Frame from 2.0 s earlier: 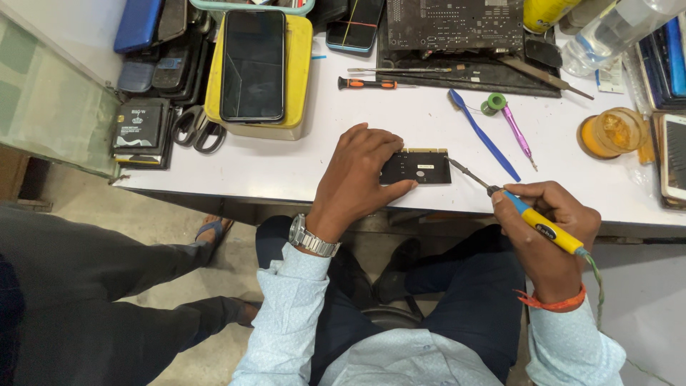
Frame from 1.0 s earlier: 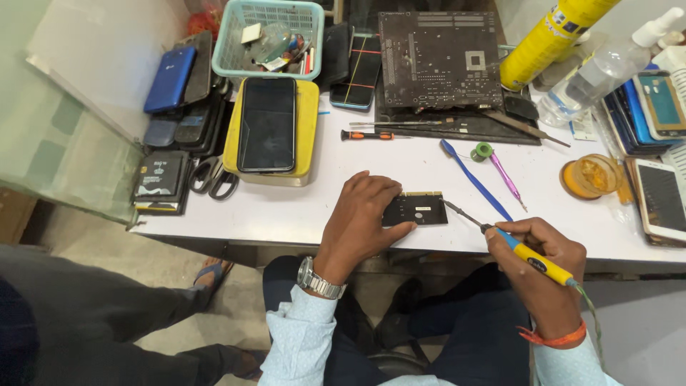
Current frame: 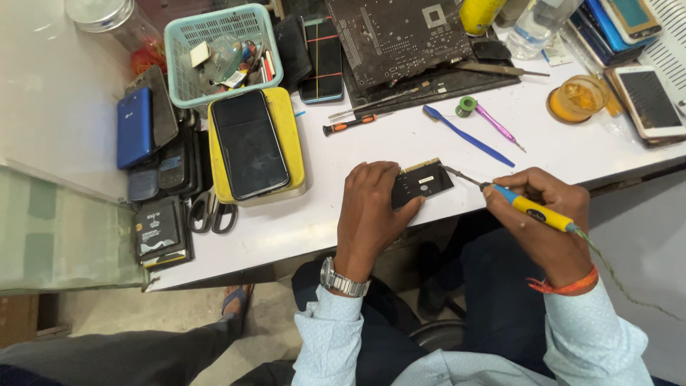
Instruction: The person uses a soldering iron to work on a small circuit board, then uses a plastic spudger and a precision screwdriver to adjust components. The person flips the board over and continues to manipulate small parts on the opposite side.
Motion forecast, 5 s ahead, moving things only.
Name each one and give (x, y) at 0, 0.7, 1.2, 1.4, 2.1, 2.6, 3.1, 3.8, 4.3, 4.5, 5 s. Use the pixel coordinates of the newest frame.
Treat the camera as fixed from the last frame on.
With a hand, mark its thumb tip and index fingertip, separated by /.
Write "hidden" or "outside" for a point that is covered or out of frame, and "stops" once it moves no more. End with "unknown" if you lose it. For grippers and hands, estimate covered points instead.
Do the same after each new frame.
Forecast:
yellow and blue soldering iron: (514, 199) (498, 205) (535, 191) (520, 195) (504, 196) (504, 196) (552, 173) (508, 185) (504, 188) (500, 193) (497, 195)
left hand: (417, 200)/(396, 169) (416, 197)/(393, 166) (409, 200)/(388, 169) (407, 202)/(385, 171) stops
right hand: (491, 190)/(497, 183) (474, 195)/(486, 186) (514, 175)/(520, 169) (499, 184)/(505, 178) (483, 188)/(488, 178) (482, 189)/(486, 183) (536, 156)/(534, 159) (489, 177)/(491, 174) (485, 180)/(487, 176) (479, 186)/(485, 178) (479, 187)/(483, 180)

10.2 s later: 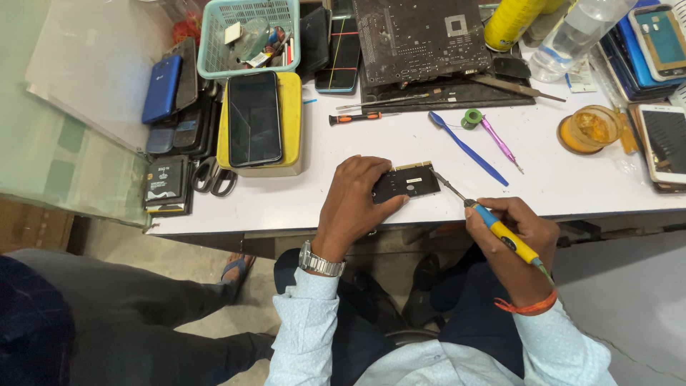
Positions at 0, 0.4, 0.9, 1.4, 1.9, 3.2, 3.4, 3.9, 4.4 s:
yellow and blue soldering iron: (490, 222) (497, 218) (511, 220) (654, 219) outside outside outside outside hidden
left hand: (402, 201)/(389, 167) (402, 199)/(388, 167) (403, 200)/(387, 167) (401, 201)/(390, 167) (394, 205)/(385, 169) (387, 203)/(379, 169) (387, 202)/(380, 169) (391, 201)/(383, 166) (401, 197)/(387, 165)
right hand: (472, 210)/(481, 200) (479, 203)/(485, 200) (500, 210)/(503, 205) (683, 223)/(658, 222) outside outside outside outside (506, 244)/(507, 230)

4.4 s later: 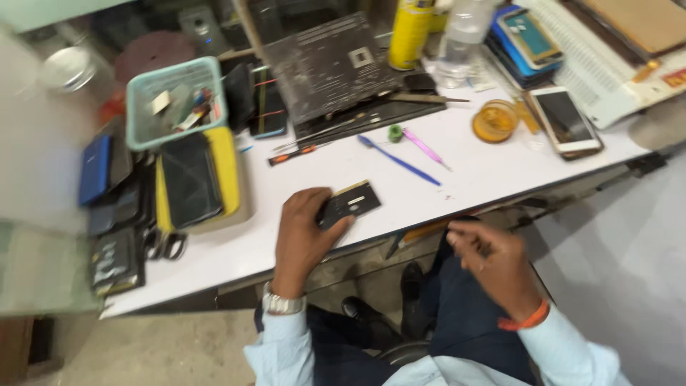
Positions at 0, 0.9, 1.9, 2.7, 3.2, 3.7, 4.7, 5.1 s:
blue toothbrush: (400, 162) (400, 162) (411, 204) (410, 227) (428, 285) (435, 277) (393, 210) (377, 211)
left hand: (350, 221)/(330, 194) (363, 216)/(342, 191) (353, 218)/(331, 191) (348, 219)/(330, 192) (347, 213)/(328, 187) (348, 210)/(328, 185) (350, 219)/(334, 192) (321, 206)/(317, 181)
right hand: (454, 242)/(452, 228) (389, 126)/(385, 115) (409, 214)/(390, 184) (419, 239)/(389, 206) (429, 294)/(421, 264) (434, 290)/(431, 258) (396, 219)/(374, 197) (381, 222)/(366, 199)

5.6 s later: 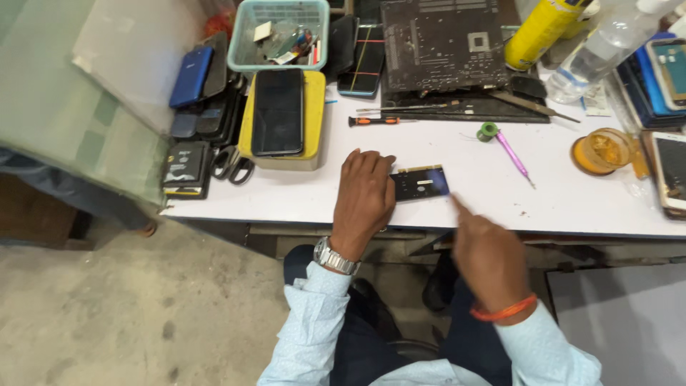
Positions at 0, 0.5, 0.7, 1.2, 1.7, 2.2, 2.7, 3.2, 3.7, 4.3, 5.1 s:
blue toothbrush: (461, 212) (458, 279) (453, 289) (461, 291) (465, 293) (483, 159) (469, 165) stops
purple precision screwdriver: (513, 158) (513, 158) (513, 158) (513, 158) (513, 158) (513, 158) (515, 155) (506, 129) (478, 129) (473, 133) (506, 152)
left hand: (386, 177)/(390, 159) (386, 172)/(387, 155) (387, 168)/(379, 154) (383, 165)/(368, 151) (381, 163)/(366, 149) (409, 188)/(394, 158) (417, 202)/(410, 163) (410, 202)/(406, 161) (404, 210)/(403, 157) (458, 128)/(430, 145) (466, 154)/(422, 163)
right hand: (454, 221)/(447, 196) (451, 290)/(449, 262) (443, 303)/(441, 274) (449, 304)/(442, 284) (453, 305)/(446, 286) (475, 163)/(480, 149) (500, 155)/(520, 154) (503, 124)/(498, 131) (474, 101)/(471, 130) (460, 143)/(478, 143) (484, 146)/(487, 150)

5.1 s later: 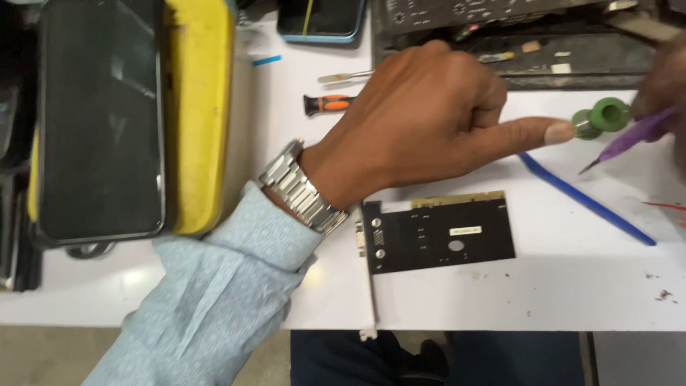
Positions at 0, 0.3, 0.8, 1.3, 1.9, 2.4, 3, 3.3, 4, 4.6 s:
small black circuit board with metal bracket: (439, 233) (439, 233) (439, 233) (427, 239) (581, 155) (585, 93) (570, 79) (572, 67) (634, 24) (608, 46)
purple precision screwdriver: (638, 133) (601, 179) (558, 198) (486, 174) (552, 65) hidden hidden hidden hidden hidden
left hand: (546, 138)/(451, 150) (522, 175)/(469, 161) (544, 153)/(503, 140) outside/(442, 29) outside (556, 111)/outside (567, 68)/(513, 21) (509, 12)/(485, 32) outside/(466, 53) outside/(450, 47)
right hand: (571, 110)/(570, 114) (598, 183)/(583, 175) (583, 222)/(559, 195) (488, 276)/(458, 187) (576, 157)/(534, 96) (624, 110)/(537, 81) (615, 105)/(522, 104) (613, 90)/(508, 96) (679, 13)/(522, 55) (672, 21)/(513, 71)

